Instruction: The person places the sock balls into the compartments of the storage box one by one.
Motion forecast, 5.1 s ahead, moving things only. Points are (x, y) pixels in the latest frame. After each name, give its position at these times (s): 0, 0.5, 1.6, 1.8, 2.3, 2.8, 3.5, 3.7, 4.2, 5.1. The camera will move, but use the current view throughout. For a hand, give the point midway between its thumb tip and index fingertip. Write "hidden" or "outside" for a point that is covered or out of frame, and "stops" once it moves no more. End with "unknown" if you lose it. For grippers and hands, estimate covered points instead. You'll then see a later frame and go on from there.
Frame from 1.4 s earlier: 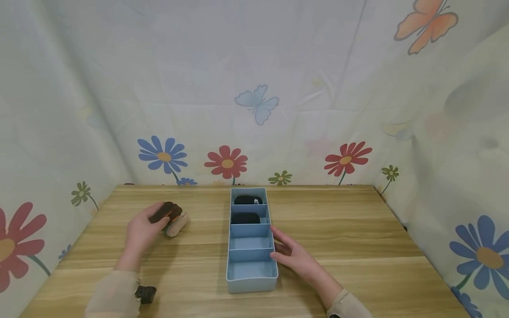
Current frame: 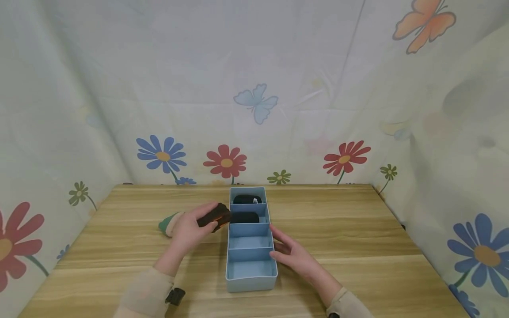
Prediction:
dark sock ball with orange stripes: (215, 216) (236, 222) (250, 232) (250, 234) (248, 238) stops
left hand: (213, 211) (234, 216) (250, 228) (251, 230) (251, 231) (241, 224) (220, 213) (213, 211) (197, 209) (179, 207)

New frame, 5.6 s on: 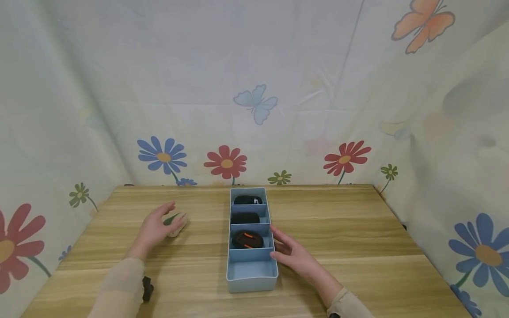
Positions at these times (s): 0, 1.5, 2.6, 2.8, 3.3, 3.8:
beige and green sock ball: (175, 224) (175, 224) (182, 225) (185, 223) (194, 220) (205, 219)
left hand: (176, 209) (177, 221) (182, 221) (185, 219) (195, 217) (207, 216)

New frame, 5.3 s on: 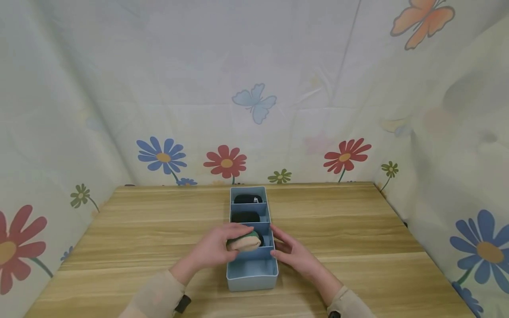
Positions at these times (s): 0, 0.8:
beige and green sock ball: (244, 242) (250, 256)
left hand: (243, 237) (249, 251)

